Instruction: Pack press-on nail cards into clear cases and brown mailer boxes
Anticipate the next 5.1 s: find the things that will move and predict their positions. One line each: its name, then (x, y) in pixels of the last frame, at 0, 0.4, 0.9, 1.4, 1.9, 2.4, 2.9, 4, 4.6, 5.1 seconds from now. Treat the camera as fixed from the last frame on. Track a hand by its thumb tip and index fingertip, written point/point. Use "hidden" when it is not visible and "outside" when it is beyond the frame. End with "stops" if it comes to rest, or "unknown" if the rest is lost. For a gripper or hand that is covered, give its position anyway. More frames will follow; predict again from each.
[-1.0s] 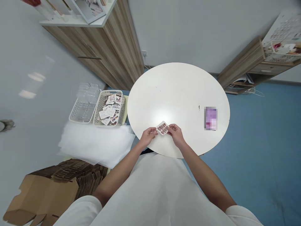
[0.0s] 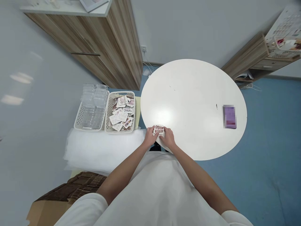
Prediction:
press-on nail card: (159, 131) (158, 130) (154, 118) stops
clear hinged plastic case: hidden hidden hidden hidden hidden hidden hidden hidden (101, 106) (99, 112)
left hand: (158, 133)/(155, 126) (157, 133)/(153, 125) (154, 124)/(149, 116) (154, 126)/(149, 117) (155, 135)/(150, 128) (160, 153)/(156, 148) (143, 167)/(139, 160) (101, 118)/(95, 114) (104, 110)/(96, 107) (100, 119)/(95, 116)
right hand: (161, 136)/(163, 128) (160, 134)/(162, 127) (156, 124)/(158, 117) (159, 128)/(161, 120) (170, 137)/(168, 131) (167, 150)/(164, 144) (146, 160)/(145, 154) (106, 111)/(107, 102) (105, 108)/(104, 100) (102, 115)/(102, 105)

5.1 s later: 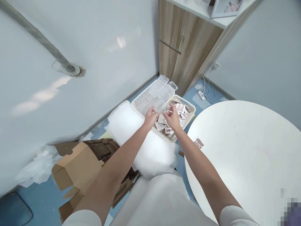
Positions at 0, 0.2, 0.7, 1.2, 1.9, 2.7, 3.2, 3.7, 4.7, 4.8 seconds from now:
clear hinged plastic case: (162, 107) (162, 126) (172, 169) (213, 197) outside outside outside outside (236, 200) (235, 197)
left hand: (159, 114)/(155, 107) (155, 129)/(156, 127) (165, 171)/(165, 163) (211, 198)/(204, 186) outside/(262, 216) outside/(267, 216) outside/(269, 216) outside/(270, 220) (228, 213)/(228, 191) (225, 209)/(225, 189)
right hand: (164, 113)/(169, 104) (165, 133)/(169, 120) (178, 182)/(183, 162) (215, 218)/(228, 201) outside outside outside outside unknown

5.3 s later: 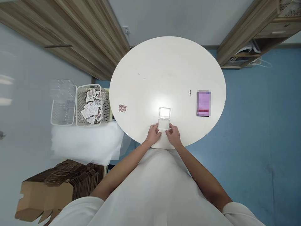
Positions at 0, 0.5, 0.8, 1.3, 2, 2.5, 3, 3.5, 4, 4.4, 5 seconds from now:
press-on nail card: (122, 108) (122, 108) (122, 108) (122, 108) (122, 108) (124, 110) (121, 120) (131, 137) (154, 135) (164, 125) (164, 123)
left hand: (160, 133)/(159, 124) (161, 136)/(157, 122) (152, 144)/(148, 130) (119, 144)/(119, 137) (116, 118)/(115, 110) (120, 114)/(121, 106) (119, 125)/(118, 115) (128, 143)/(128, 131) (151, 140)/(152, 127) (160, 130)/(162, 119) (160, 128)/(162, 117)
right hand: (167, 132)/(168, 125) (166, 132)/(171, 122) (163, 134)/(173, 124) (142, 144)/(150, 133) (126, 117)/(129, 108) (128, 114)/(129, 106) (125, 123)/(126, 115) (135, 144)/(136, 131) (159, 141)/(160, 129) (169, 131)/(169, 119) (169, 128)/(168, 118)

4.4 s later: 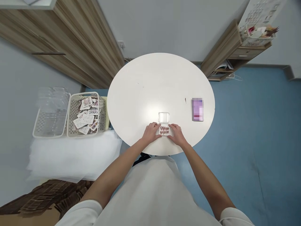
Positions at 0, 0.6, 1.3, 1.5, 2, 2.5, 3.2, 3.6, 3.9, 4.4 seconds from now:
press-on nail card: (164, 131) (164, 129) (162, 131) (161, 134) (160, 144) (162, 143) (166, 137) (162, 135) (156, 134) (130, 123)
clear hinged plastic case: (164, 123) (164, 123) (162, 127) (162, 130) (162, 138) (162, 142) (166, 137) (162, 135) (156, 134) (130, 123)
left hand: (161, 136)/(161, 125) (160, 134)/(161, 123) (158, 133)/(157, 130) (157, 135)/(156, 131) (153, 143)/(154, 136) (154, 140)/(155, 133) (160, 141)/(161, 135) (158, 140)/(158, 136) (152, 138)/(150, 133) (130, 130)/(127, 123)
right hand: (168, 136)/(168, 125) (168, 134)/(167, 124) (166, 135)/(168, 126) (168, 134)/(168, 127) (170, 140)/(170, 131) (176, 141)/(173, 131) (173, 142)/(174, 133) (168, 140)/(169, 132) (162, 138)/(163, 131) (135, 128)/(139, 120)

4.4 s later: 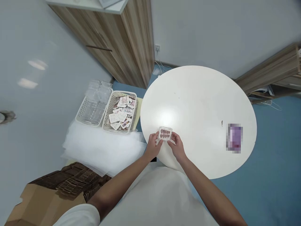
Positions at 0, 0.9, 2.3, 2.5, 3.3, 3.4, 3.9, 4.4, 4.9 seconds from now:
press-on nail card: (165, 134) (150, 117) stops
clear hinged plastic case: (165, 134) (150, 117) stops
white foam wrapping sheet: (103, 148) (103, 148) (103, 148) (103, 148) (101, 149) (100, 151) (108, 143) (176, 135) (188, 138)
left hand: (162, 140)/(159, 131) (149, 125)/(147, 115) (120, 161)/(115, 154) (117, 157)/(112, 148) (121, 159)/(114, 150) (120, 158)/(112, 150) (119, 150)/(112, 149) (166, 147)/(158, 135) (173, 144)/(167, 133)
right hand: (169, 141)/(172, 133) (151, 125)/(158, 116) (127, 159)/(126, 152) (120, 154)/(120, 146) (112, 146)/(111, 140) (111, 146)/(109, 142) (124, 149)/(119, 142) (197, 156)/(197, 145) (203, 163)/(200, 154)

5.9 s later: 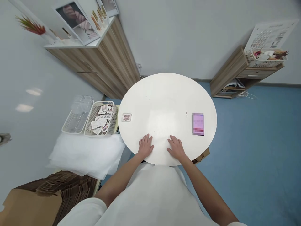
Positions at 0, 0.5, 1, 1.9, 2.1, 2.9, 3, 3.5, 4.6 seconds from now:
press-on nail card: (127, 117) (127, 117) (137, 125) (161, 141) (160, 144) hidden hidden hidden hidden
clear hinged plastic case: (127, 117) (127, 117) (127, 118) (161, 141) (160, 144) (158, 145) (158, 145) (157, 146) (160, 139)
left hand: (153, 146)/(153, 138) (141, 139)/(138, 130) (127, 124)/(124, 119) (155, 150)/(156, 141) (155, 154)/(156, 145) (154, 154)/(158, 146) (154, 154)/(158, 146) (152, 148)/(157, 147) (155, 137)/(156, 139)
right hand: (169, 148)/(167, 140) (145, 138)/(149, 128) (124, 127)/(130, 120) (166, 150)/(162, 145) (167, 154)/(163, 149) (162, 151)/(159, 147) (163, 151)/(159, 146) (158, 156)/(158, 147) (166, 137)/(164, 136)

